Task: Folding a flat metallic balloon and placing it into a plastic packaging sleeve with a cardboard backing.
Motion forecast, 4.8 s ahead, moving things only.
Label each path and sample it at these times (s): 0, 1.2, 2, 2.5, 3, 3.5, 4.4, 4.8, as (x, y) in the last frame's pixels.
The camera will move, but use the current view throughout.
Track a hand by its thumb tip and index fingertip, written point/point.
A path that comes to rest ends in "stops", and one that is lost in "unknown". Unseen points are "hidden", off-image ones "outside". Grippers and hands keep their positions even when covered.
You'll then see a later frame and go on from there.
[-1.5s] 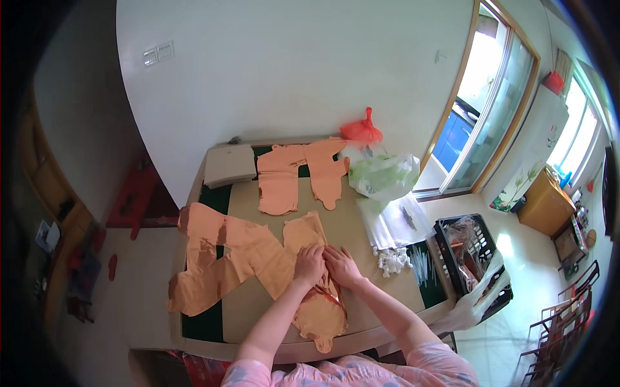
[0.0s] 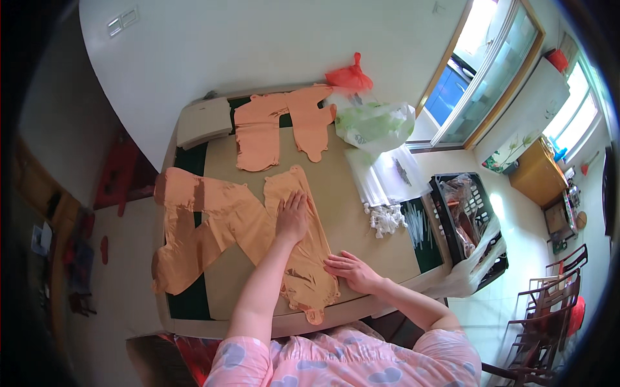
rose-gold foil balloon: (306, 244) (306, 243) (297, 242) (297, 242) (290, 242) (303, 245) stops
left hand: (304, 212)/(303, 195) (306, 249)/(310, 238) (251, 253)/(242, 243) (271, 264)/(262, 250) (254, 231)/(252, 233) (301, 223)/(298, 220) (286, 227)/(276, 211) (284, 240)/(276, 223)

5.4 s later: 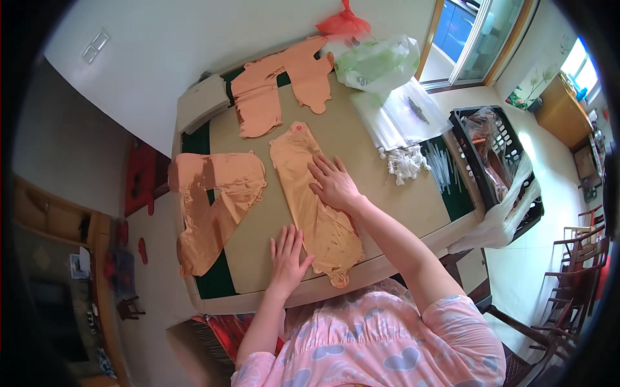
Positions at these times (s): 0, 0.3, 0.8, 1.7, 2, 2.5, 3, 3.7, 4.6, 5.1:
left hand: (312, 258)/(299, 231) (315, 273)/(305, 250) (325, 291)/(326, 280) (325, 278)/(326, 272) (328, 286)/(327, 279) (291, 219)/(286, 205) (307, 230)/(297, 209) (308, 207)/(292, 185) (312, 196)/(297, 177) (309, 195)/(295, 176)

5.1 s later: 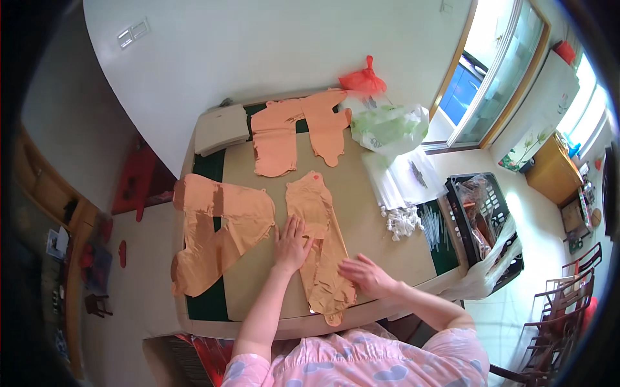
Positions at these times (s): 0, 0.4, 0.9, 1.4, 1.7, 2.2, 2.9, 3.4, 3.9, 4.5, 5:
rose-gold foil balloon: (320, 247) (319, 249) (318, 248) (321, 246) (321, 246) (321, 246) (321, 246) (321, 246) (315, 213) (328, 261) (326, 266)
gray cardboard backing sheet: hidden hidden hidden (219, 129) (220, 131) (151, 184) (286, 238) (323, 258) (326, 259) (331, 258) (324, 258)
left hand: (310, 240)/(300, 221) (310, 241)/(299, 222) (307, 238)/(295, 217) (227, 154)/(221, 140) (222, 155)/(222, 153) (149, 206)/(146, 205) (289, 258)/(291, 252) (319, 280)/(315, 263) (319, 282)/(315, 265) (318, 286)/(313, 266) (312, 281)/(306, 265)
right hand: (356, 282)/(340, 272) (365, 281)/(355, 274) (328, 229)/(326, 212) (329, 233)/(328, 216) (330, 231)/(329, 214) (332, 229)/(331, 213) (340, 220)/(341, 206) (350, 256)/(350, 237) (339, 218)/(345, 210) (357, 237)/(351, 237) (328, 253)/(323, 238)

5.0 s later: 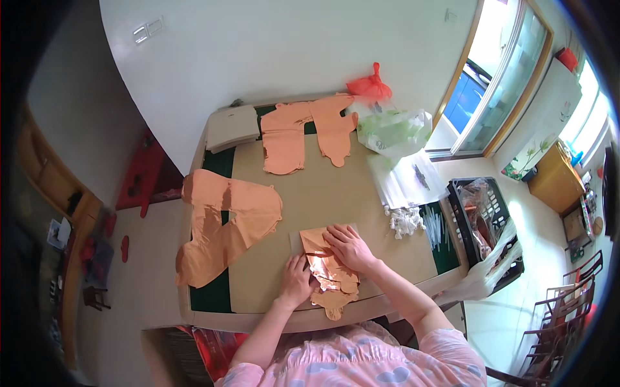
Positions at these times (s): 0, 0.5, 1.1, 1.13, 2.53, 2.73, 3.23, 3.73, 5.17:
rose-gold foil balloon: (329, 264) (333, 267) (335, 265) (335, 265) (332, 227) (332, 223) (327, 229) (323, 217) (323, 216)
gray cardboard backing sheet: (327, 254) (328, 254) (330, 253) (330, 253) (334, 220) (346, 238) (372, 291) (334, 259) (332, 262)
left hand: (316, 277)/(310, 260) (322, 253)/(315, 233) (324, 259)/(316, 239) (324, 259)/(316, 238) (320, 220)/(312, 204) (318, 219)/(310, 204) (316, 251)/(320, 239) (316, 255)/(316, 236) (310, 223)/(306, 223)
right hand: (332, 250)/(327, 234) (332, 250)/(327, 235) (351, 258)/(358, 252) (352, 261)/(359, 254) (353, 214)/(359, 212) (367, 236)/(375, 227) (401, 274)/(399, 267) (342, 258)/(339, 239) (337, 261)/(333, 246)

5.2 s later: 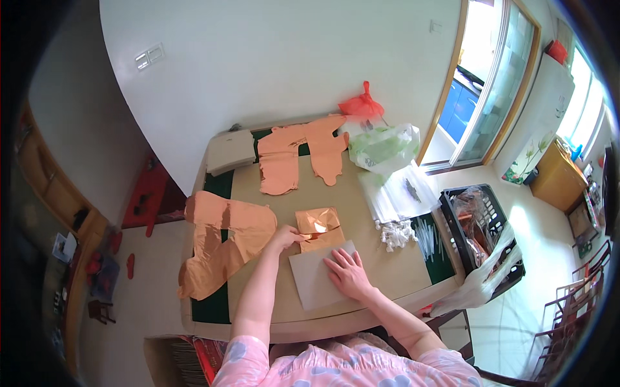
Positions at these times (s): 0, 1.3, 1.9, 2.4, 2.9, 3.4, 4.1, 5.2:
rose-gold foil balloon: (320, 232) (330, 265) (326, 271) stops
left hand: (305, 239)/(302, 240) (305, 267)/(307, 263) (300, 268)/(299, 257) (323, 270)/(314, 251) (321, 276)/(305, 256) (321, 276)/(305, 256) (325, 275)/(306, 255) (323, 280)/(303, 259)
right hand: (331, 274)/(327, 260) (356, 249)/(349, 241) (330, 269)/(327, 252) (329, 270)/(326, 253) (337, 264)/(341, 244) (342, 307)/(343, 287) (358, 259)/(365, 249) (359, 247)/(359, 239)

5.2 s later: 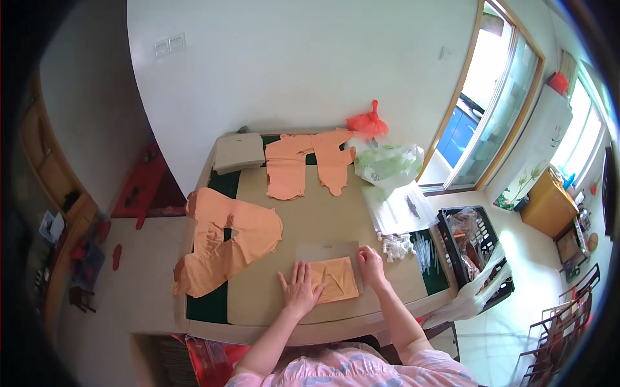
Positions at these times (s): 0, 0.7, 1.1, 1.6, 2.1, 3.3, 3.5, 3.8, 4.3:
rose-gold foil balloon: (330, 281) (328, 270) (327, 272) (330, 273) (331, 272) (333, 273) (331, 272) (338, 277) (372, 289)
gray cardboard backing sheet: (330, 272) (326, 269) (325, 270) (327, 271) (328, 271) (330, 272) (328, 272) (338, 275) (371, 289)
clear plastic packaging sleeve: hidden (407, 206) (407, 206) (407, 206) (408, 203) (325, 215) (321, 216) (324, 215) (317, 243)
left hand: (323, 286)/(305, 264) (307, 293)/(301, 275) (325, 272)/(318, 256) (327, 279)/(316, 258) (329, 277)/(318, 256) (330, 277)/(319, 257) (328, 277)/(317, 256) (327, 261)/(316, 242) (322, 277)/(321, 264)
right hand: (359, 256)/(361, 249) (331, 274)/(329, 258) (330, 276)/(327, 261) (359, 247)/(361, 235) (410, 216)/(411, 217) (351, 241)/(354, 239) (349, 248)/(352, 250) (355, 266)/(358, 266) (394, 283)/(396, 284)

